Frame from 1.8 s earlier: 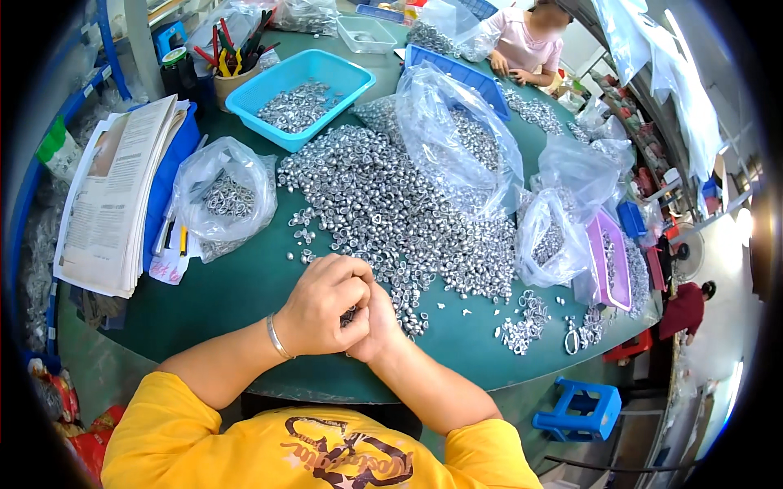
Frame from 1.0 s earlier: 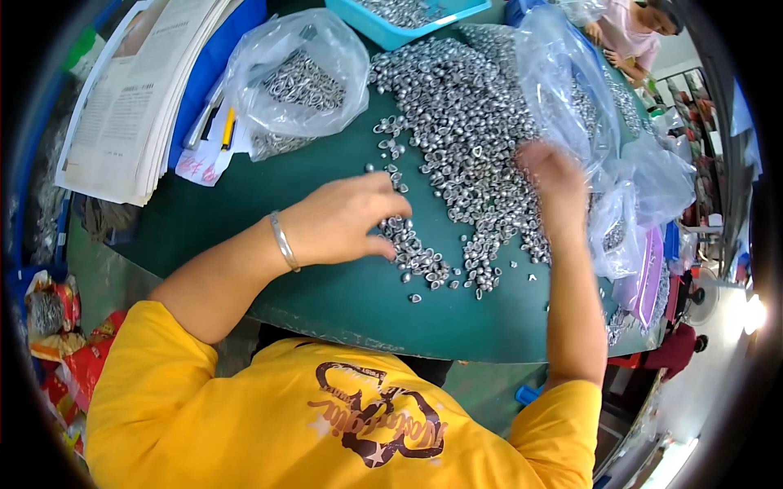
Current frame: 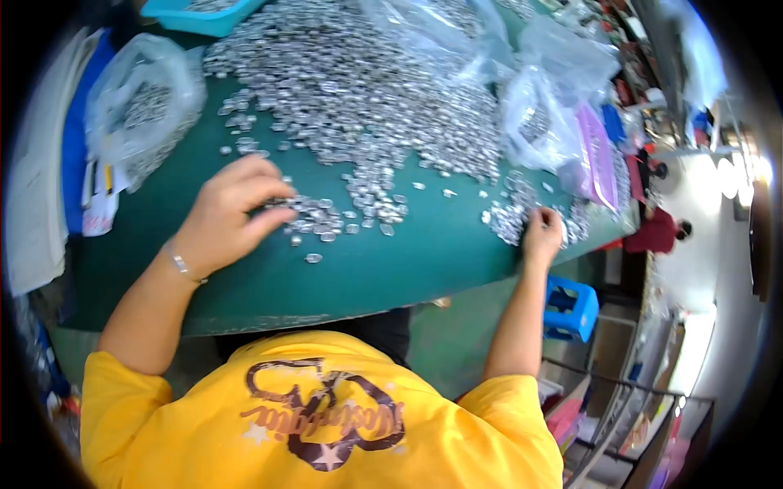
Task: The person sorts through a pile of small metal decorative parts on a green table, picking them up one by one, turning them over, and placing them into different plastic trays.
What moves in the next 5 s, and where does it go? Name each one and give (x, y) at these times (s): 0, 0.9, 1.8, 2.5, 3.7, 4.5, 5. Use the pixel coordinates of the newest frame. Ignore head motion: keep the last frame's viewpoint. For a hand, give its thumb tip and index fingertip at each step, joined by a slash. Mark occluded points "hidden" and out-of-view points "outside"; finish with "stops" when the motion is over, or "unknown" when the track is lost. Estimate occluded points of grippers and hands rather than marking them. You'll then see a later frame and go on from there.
handful of small silver metal parts: hidden hidden hidden hidden (289, 215) (304, 198) (313, 189)
left hand: (284, 218)/(286, 197) (318, 212)/(322, 203) (318, 209)/(322, 200) (338, 217)/(340, 185) (325, 193)/(321, 195) (338, 217)/(338, 212) (340, 200)/(339, 196)
right hand: (535, 212)/(539, 211) (404, 236)/(398, 227) (392, 234)/(392, 221) (396, 250)/(398, 242) (405, 217)/(402, 213) (393, 230)/(398, 224) (391, 223)/(395, 220)

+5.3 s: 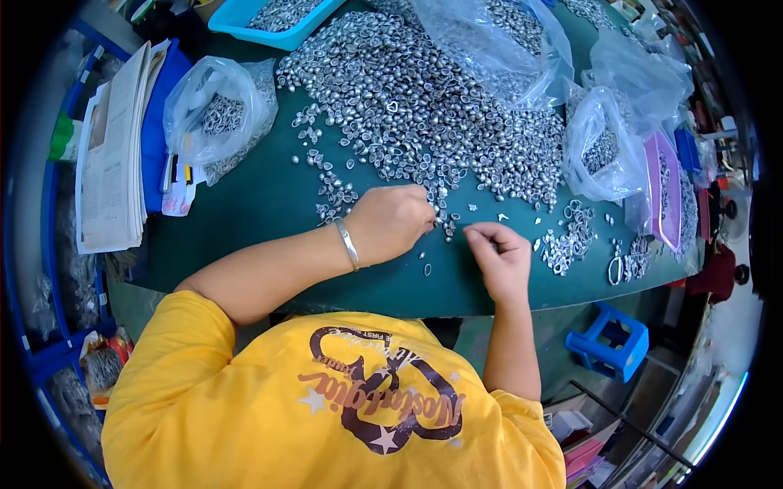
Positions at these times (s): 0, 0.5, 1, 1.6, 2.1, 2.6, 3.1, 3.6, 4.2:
handful of small silver metal parts: (370, 204) (372, 210) (403, 201) (400, 190) hidden hidden hidden hidden (358, 177)
handful of small silver metal parts: hidden hidden hidden (504, 237) hidden hidden hidden hidden (487, 232)
left hand: (428, 226)/(424, 223) (398, 197)/(404, 192) (412, 182)/(419, 180) (418, 199)/(420, 194) (427, 201)/(425, 194) (417, 200)/(424, 192) (405, 202)/(407, 198) (408, 212)/(407, 207) (383, 185)/(382, 188)
right hand: (468, 235)/(468, 230) (481, 225)/(477, 224) (457, 219)/(461, 215) (494, 216)/(494, 217) (471, 215)/(467, 218) (443, 208)/(446, 199) (473, 203)/(471, 194) (430, 211)/(432, 208) (473, 209)/(467, 208)

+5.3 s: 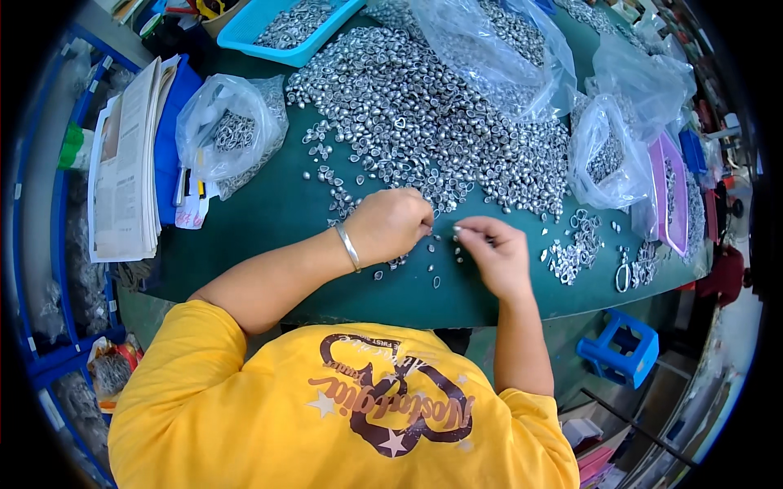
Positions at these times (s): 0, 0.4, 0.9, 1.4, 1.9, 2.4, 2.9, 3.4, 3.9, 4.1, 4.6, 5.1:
handful of small silver metal parts: (346, 216) (337, 226) hidden hidden hidden (321, 235) (304, 233) (285, 231) (319, 235) (309, 231) (280, 218) (301, 199)
handful of small silver metal parts: hidden hidden hidden hidden hidden hidden hidden hidden (415, 219) (413, 213) (410, 200) hidden
left hand: (428, 227)/(426, 223) (367, 199)/(375, 198) (385, 260)/(382, 253) (356, 240)/(361, 241) (381, 283)/(379, 275) (348, 236)/(351, 229) (353, 238)/(351, 232) (285, 206)/(291, 212) (342, 238)/(340, 228) (345, 235)/(342, 226) (297, 199)/(300, 200) (325, 200)/(326, 197)
right hand: (470, 230)/(465, 228) (445, 258)/(441, 253) (406, 263)/(406, 255) (409, 254)/(410, 250) (418, 248)/(415, 246) (399, 241)/(400, 237) (390, 237)/(392, 231) (391, 223)/(391, 225) (397, 201)/(392, 204) (372, 214)/(369, 212) (384, 194)/(377, 193) (373, 187)/(368, 186)

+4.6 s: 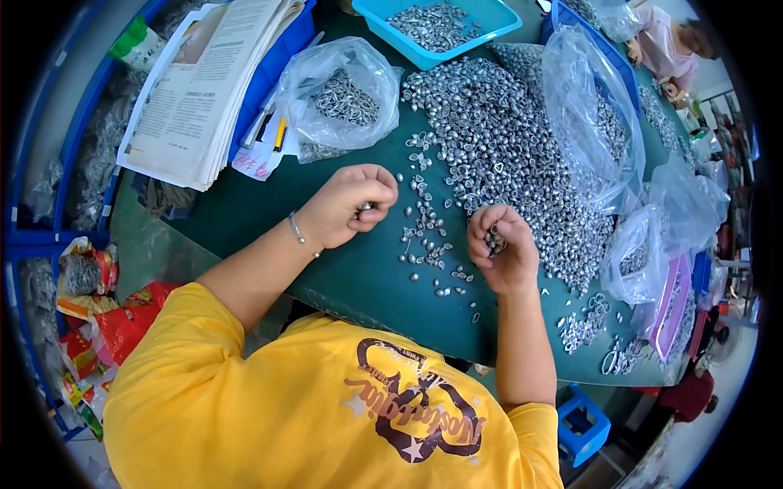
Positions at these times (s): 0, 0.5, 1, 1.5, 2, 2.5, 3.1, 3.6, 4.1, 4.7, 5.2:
handful of small silver metal parts: (365, 208) (388, 197) hidden hidden hidden (373, 174) hidden hidden (386, 198) (395, 204) (387, 210)
handful of small silver metal parts: (494, 241) hidden hidden hidden hidden (490, 204) (495, 225) (502, 245) (507, 263) (493, 271) (480, 278)
left hand: (390, 197)/(392, 199) (412, 208)/(412, 205) (425, 202)/(427, 195) (412, 164)/(411, 165) (417, 180)/(417, 176) (388, 146)/(387, 154) (412, 182)/(415, 178) (402, 182)/(400, 174) (416, 212)/(418, 210) (408, 217)/(414, 213) (410, 266)/(413, 254)
right hand: (475, 227)/(466, 222) (458, 214)/(452, 210) (449, 216)/(447, 210) (456, 206)/(454, 202) (452, 189)/(452, 182) (475, 182)/(467, 178) (479, 204)/(472, 202) (489, 232)/(484, 228) (488, 254)/(486, 251) (430, 278)/(431, 270) (453, 278)/(450, 273)

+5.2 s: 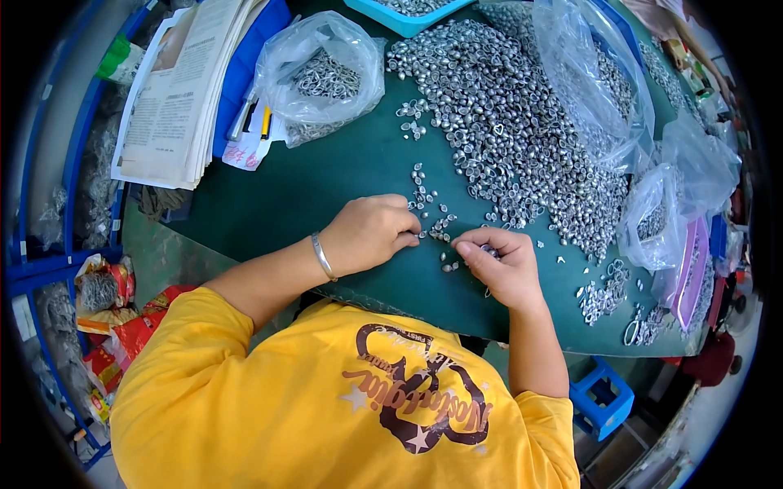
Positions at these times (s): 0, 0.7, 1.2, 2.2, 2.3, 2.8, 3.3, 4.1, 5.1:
small silver metal cap: hidden hidden hidden hidden hidden hidden hidden (491, 233) (475, 214)
left hand: (414, 243)/(416, 229) (383, 161)/(406, 171) (506, 201)/(527, 184) (428, 199)/(434, 196) (443, 206)/(449, 202) (453, 198)/(451, 196) (463, 208)/(462, 209) (483, 232)/(485, 224) (472, 210)/(479, 206)
right hand: (460, 252)/(457, 246) (465, 261)/(462, 262) (501, 186)/(491, 176) (498, 239)/(501, 234) (492, 240)/(495, 234) (489, 232)/(489, 225) (494, 224)/(495, 217) (496, 240)/(492, 233) (507, 249)/(501, 240)

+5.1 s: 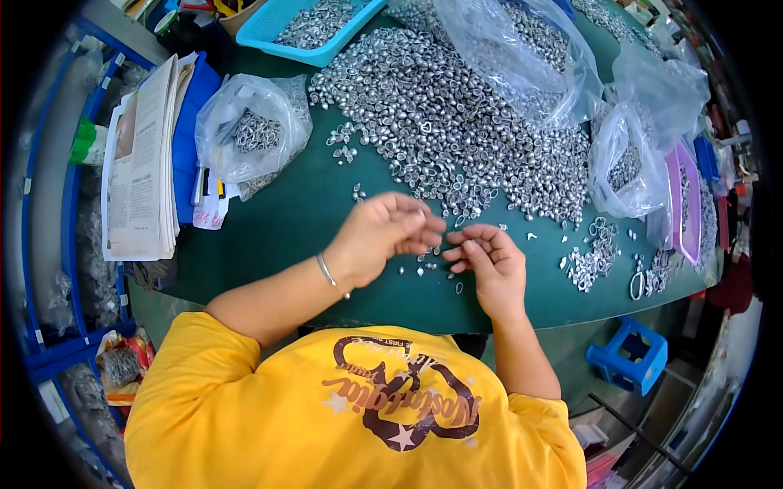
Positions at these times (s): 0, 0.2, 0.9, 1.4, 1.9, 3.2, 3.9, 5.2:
small silver metal cap: (422, 216) (432, 242) (421, 251) hidden hidden hidden hidden hidden
left hand: (418, 214)/(426, 207) (426, 239)/(437, 233) (421, 253)/(438, 244) (443, 238)/(446, 233) (445, 234)/(452, 230) (454, 243)/(455, 236) (425, 235)/(426, 230) (392, 230)/(391, 228)
right hand: (469, 241)/(460, 234) (453, 249)/(453, 240) (468, 260)/(460, 251) (483, 252)/(483, 247) (481, 256)/(482, 251) (492, 256)/(491, 250) (479, 268)/(477, 268) (460, 265)/(462, 259)

